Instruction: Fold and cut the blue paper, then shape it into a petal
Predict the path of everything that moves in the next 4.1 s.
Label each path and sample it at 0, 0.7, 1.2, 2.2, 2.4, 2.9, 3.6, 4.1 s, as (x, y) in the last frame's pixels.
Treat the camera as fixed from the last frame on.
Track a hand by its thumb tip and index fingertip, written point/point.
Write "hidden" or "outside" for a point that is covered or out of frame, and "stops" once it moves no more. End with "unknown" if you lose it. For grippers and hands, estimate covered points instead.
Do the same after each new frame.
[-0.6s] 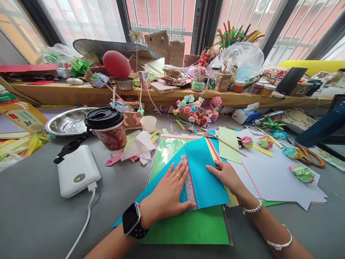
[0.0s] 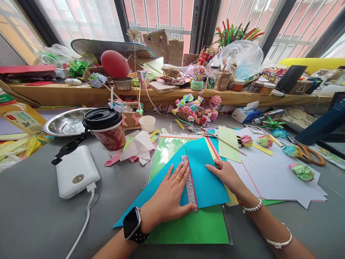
blue rectangular paper strip: (208, 173) (208, 174) (205, 173) (201, 172) (201, 172) (198, 170) (177, 162) (172, 170)
pink patterned ruler: hidden hidden hidden (190, 185) (190, 185) (190, 185) (189, 188) (185, 169)
right hand: (207, 165)/(218, 170) (206, 165)/(217, 170) (207, 170)/(214, 174) (206, 171)/(207, 175) (206, 172)/(208, 175) (204, 172)/(204, 176) (207, 186)/(199, 191) (210, 200)/(199, 210)

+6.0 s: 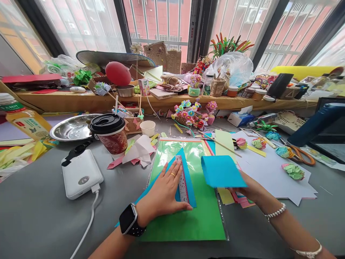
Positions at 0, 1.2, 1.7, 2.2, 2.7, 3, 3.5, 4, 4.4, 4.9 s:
blue triangular folded paper: (178, 193) (175, 191) (175, 196) (175, 196) (175, 196) (175, 196) (171, 191) (172, 193) (174, 192) (173, 186)
blue rectangular paper strip: hidden (215, 154) (212, 148) (184, 155) (222, 139) (211, 149) (210, 150) (209, 150) (194, 151) (197, 151)
pink patterned ruler: (182, 183) (166, 179) (165, 177) (163, 176) (164, 175) (162, 171) (155, 150) (154, 151) (150, 163) (150, 163)
left hand: (192, 210)/(185, 167) (177, 174)/(169, 162) (180, 167)/(175, 160) (177, 155)/(171, 163) (169, 178)/(167, 163) (166, 182)/(165, 167) (161, 174)/(155, 165) (165, 180)/(159, 168) (165, 182)/(160, 170) (164, 168)/(156, 172)

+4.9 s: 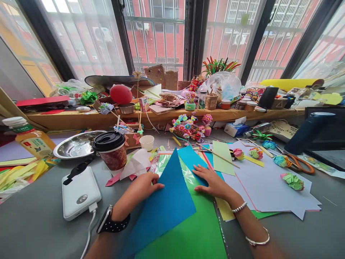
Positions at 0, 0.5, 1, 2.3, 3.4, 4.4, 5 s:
blue triangular folded paper: (169, 201) (174, 193) (205, 157) (225, 144) (213, 150) (185, 196) (189, 196)
green paper pack in plastic sleeve: (197, 207) (197, 207) (197, 207) (179, 189) (186, 196) stops
white tissue paper: (136, 165) (136, 165) (133, 159) (129, 170) (132, 160) (130, 172) (130, 172)
folded pink paper strip: hidden hidden (146, 165) (146, 165) (146, 165) (155, 168) (156, 167)
left hand: (163, 184)/(154, 188) (172, 176)/(162, 185) (137, 175)/(140, 166) (185, 223)/(193, 212) (135, 170)/(139, 164) (151, 174)/(156, 166) (195, 234)/(196, 193)

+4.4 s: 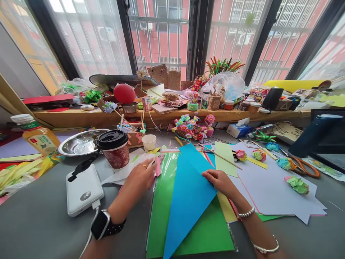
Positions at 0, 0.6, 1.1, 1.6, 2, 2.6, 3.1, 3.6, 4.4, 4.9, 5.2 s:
blue triangular folded paper: (188, 196) (190, 196) hidden hidden hidden (190, 195) (190, 194) (187, 197) (183, 201) stops
blue rectangular paper strip: (197, 158) (197, 158) (197, 158) (197, 158) (197, 158) (197, 158) (197, 162) (203, 162) (235, 163) stops
pale green paper strip: (225, 158) (225, 158) (225, 158) (228, 157) (227, 152) (242, 149) (239, 180) stops
thin wooden stick: (226, 160) (226, 160) (227, 154) (229, 148) hidden hidden hidden hidden hidden hidden hidden
left hand: (153, 173)/(158, 166) (196, 235)/(198, 193) unknown
right hand: (202, 174)/(204, 182) (213, 168)/(211, 167) (240, 163)/(238, 166) (232, 166)/(233, 161) (232, 163)/(227, 158) (230, 158)/(232, 147) (203, 181)/(204, 163) (218, 168)/(215, 168) (220, 172)/(220, 173) (212, 182)/(212, 182) (212, 184)/(212, 182)

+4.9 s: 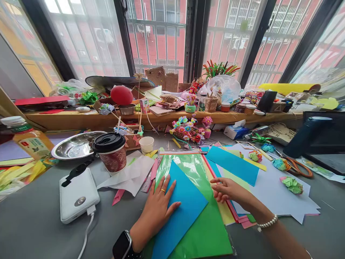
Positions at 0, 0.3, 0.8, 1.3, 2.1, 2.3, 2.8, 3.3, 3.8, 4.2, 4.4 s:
blue triangular folded paper: (181, 204) (181, 204) (181, 206) (182, 212) (180, 211) (180, 211) (182, 211) (177, 215) (177, 215) (178, 214) (181, 215)
small metal scissors: hidden hidden hidden hidden hidden hidden (174, 145) (181, 166) (189, 163) (200, 160) (200, 160)
left hand: (180, 203)/(176, 181) (180, 202)/(176, 181) (178, 206)/(177, 183) (178, 215)/(178, 189) (173, 187)/(173, 175) (177, 186)/(177, 176) (177, 187)/(179, 179) (179, 168)/(178, 171) (186, 170)/(187, 179) (184, 177)/(178, 169) (185, 180)/(179, 173)
right hand: (210, 184)/(210, 184) (210, 185)/(210, 184) (209, 184)/(216, 195) (198, 161)/(197, 159) unknown

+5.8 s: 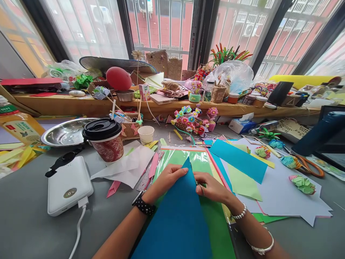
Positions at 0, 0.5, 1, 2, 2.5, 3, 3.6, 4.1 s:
right hand: (196, 189)/(193, 194) (197, 188)/(194, 195) (195, 185)/(195, 195) (196, 182)/(193, 193) (197, 181)/(191, 191) (197, 182)/(190, 192) (198, 181)/(191, 192) (198, 180)/(187, 190)

